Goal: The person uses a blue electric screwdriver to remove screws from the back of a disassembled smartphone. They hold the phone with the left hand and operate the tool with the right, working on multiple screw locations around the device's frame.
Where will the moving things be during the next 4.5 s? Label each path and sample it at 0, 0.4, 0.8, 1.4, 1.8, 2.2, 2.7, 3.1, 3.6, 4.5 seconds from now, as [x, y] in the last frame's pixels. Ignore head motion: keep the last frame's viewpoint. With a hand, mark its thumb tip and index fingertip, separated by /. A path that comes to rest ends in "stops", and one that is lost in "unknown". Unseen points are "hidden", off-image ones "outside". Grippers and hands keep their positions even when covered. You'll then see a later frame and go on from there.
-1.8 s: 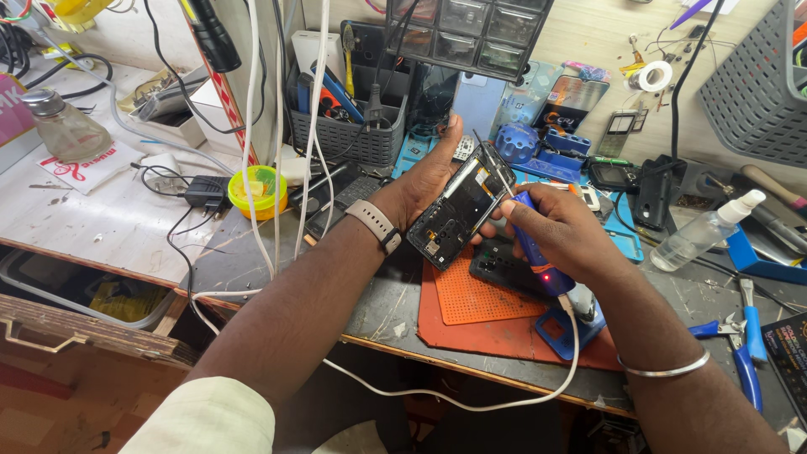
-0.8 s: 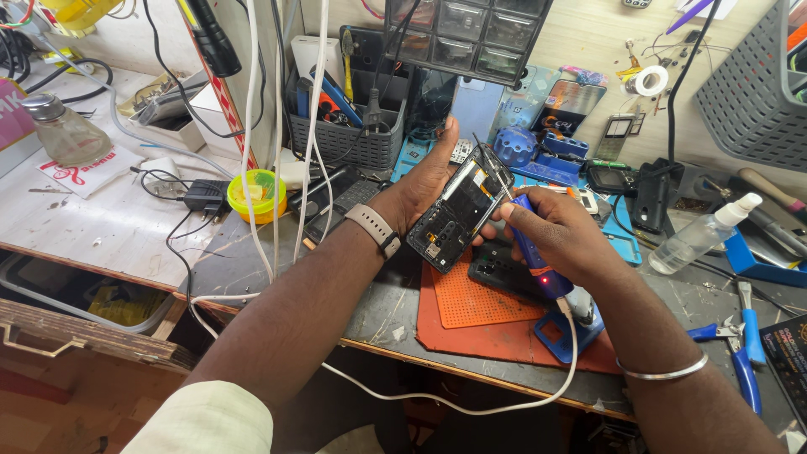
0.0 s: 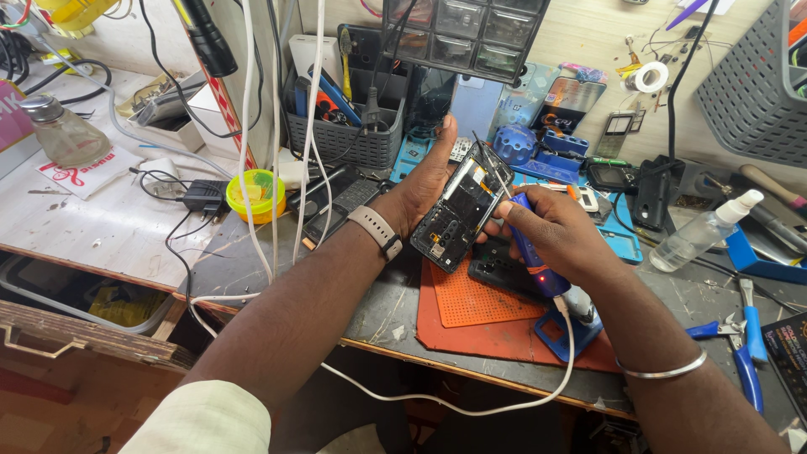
left hand: [444, 115]/[505, 183] [444, 115]/[506, 185] [443, 117]/[503, 177] [445, 116]/[501, 179] [446, 117]/[501, 177] [447, 116]/[502, 185] [444, 116]/[498, 155] [447, 114]/[501, 170] [442, 113]/[502, 178] [426, 108]/[494, 173]
right hand: [503, 208]/[497, 213] [505, 207]/[497, 211] [496, 221]/[493, 225] [498, 213]/[493, 227] [501, 208]/[495, 227] [500, 207]/[493, 227] [495, 212]/[493, 229] [501, 204]/[495, 226] [492, 216]/[493, 227] [487, 228]/[482, 202]

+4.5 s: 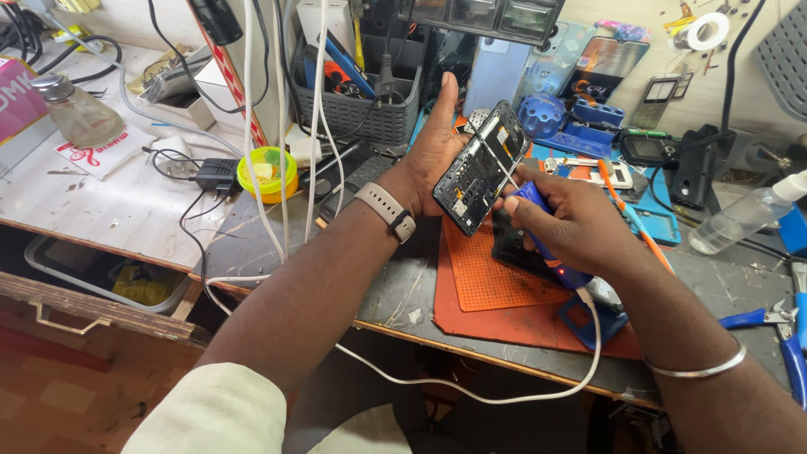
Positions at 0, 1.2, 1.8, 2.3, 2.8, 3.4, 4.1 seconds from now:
left hand: [441, 76]/[516, 146] [434, 72]/[517, 141] [435, 75]/[515, 123] [438, 73]/[516, 131] [439, 73]/[516, 134] [443, 75]/[518, 135] [444, 74]/[521, 140]
right hand: [508, 206]/[502, 178] [504, 204]/[504, 172] [498, 209]/[491, 190] [500, 209]/[500, 178] [501, 208]/[495, 194] [502, 208]/[501, 180] [503, 205]/[504, 179]

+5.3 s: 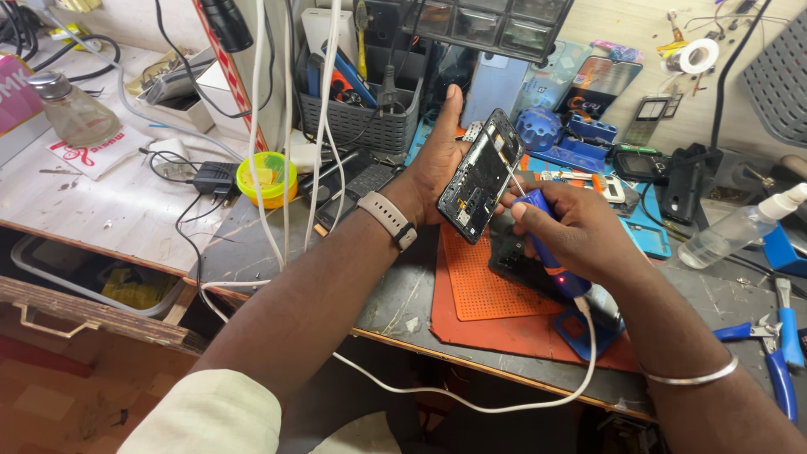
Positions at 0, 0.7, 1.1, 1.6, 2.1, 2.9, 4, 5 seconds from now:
disassembled black smartphone frame: [482, 175] [480, 179] [481, 180] [484, 181] [483, 181] [481, 182] [462, 116] [511, 194]
blue corded electric screwdriver: [552, 245] [550, 248] [550, 248] [550, 249] [548, 250] [546, 246] [550, 229] [593, 205]
left hand: [444, 88]/[518, 158] [448, 89]/[519, 152] [451, 89]/[520, 158] [456, 92]/[522, 160] [459, 95]/[520, 161] [456, 94]/[521, 163] [471, 99]/[490, 99] [506, 195]/[490, 176]
right hand: [516, 210]/[507, 200] [506, 226]/[507, 195] [508, 220]/[503, 197] [511, 219]/[504, 199] [508, 217]/[501, 201] [511, 213]/[501, 212] [528, 192]/[536, 178] [565, 180]/[590, 150]

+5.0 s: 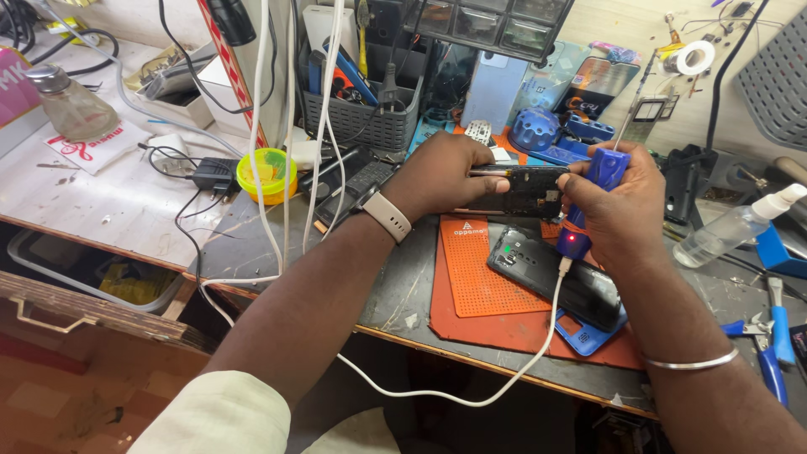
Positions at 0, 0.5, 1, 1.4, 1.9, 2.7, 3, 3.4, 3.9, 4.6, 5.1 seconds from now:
disassembled black smartphone frame: [511, 192] [497, 162] [497, 161] [509, 156] [515, 160] [514, 160] [514, 162] [512, 165] stops
blue corded electric screwdriver: [591, 204] [568, 232] [567, 236] stops
left hand: [506, 193]/[490, 173] [499, 156]/[472, 159] [502, 156]/[478, 162] [510, 153]/[484, 159] [514, 155]/[489, 167] [513, 152]/[486, 169] [515, 150]/[486, 170] [516, 152]/[487, 162] stops
right hand: [564, 179]/[589, 150] [541, 172]/[550, 205] [525, 183]/[536, 209] [520, 190]/[531, 207] [519, 189]/[533, 208] [520, 189]/[535, 211] [521, 189]/[537, 213] [521, 189]/[537, 212] [522, 188]/[538, 212] [520, 190]/[539, 216] [522, 188]/[537, 209]

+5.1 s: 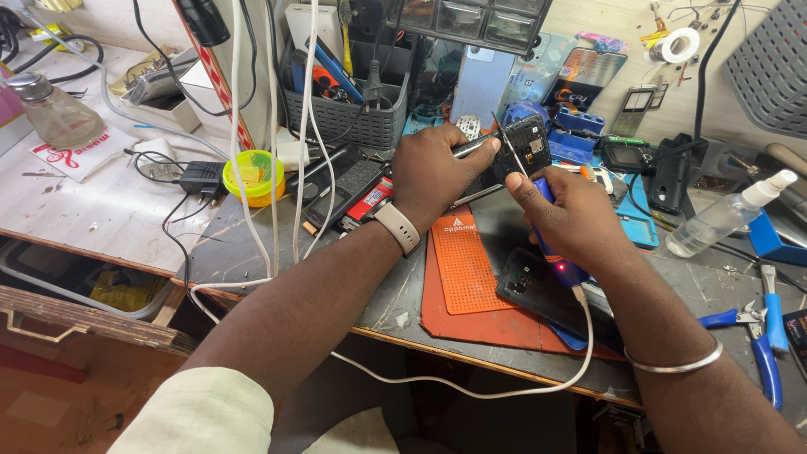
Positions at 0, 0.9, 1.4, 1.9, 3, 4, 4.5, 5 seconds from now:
disassembled black smartphone frame: [494, 159] [494, 158] [495, 157] [496, 158] [493, 159] [490, 115] [482, 145] [491, 154]
blue corded electric screwdriver: [555, 232] [554, 231] [554, 230] [555, 232] [566, 226] [569, 208] [540, 233] [538, 232]
left hand: [496, 147]/[470, 158] [495, 146]/[470, 156] [494, 144]/[472, 153] [494, 145]/[468, 158] [494, 146]/[465, 157] [485, 128]/[489, 120] [463, 94]/[510, 147] [464, 105]/[516, 126]
right hand: [508, 183]/[526, 203] [511, 180]/[526, 201] [509, 179]/[527, 201] [511, 179]/[527, 202] [524, 173]/[543, 191] [580, 160]/[561, 151] [532, 186]/[514, 180] [527, 185]/[510, 182]

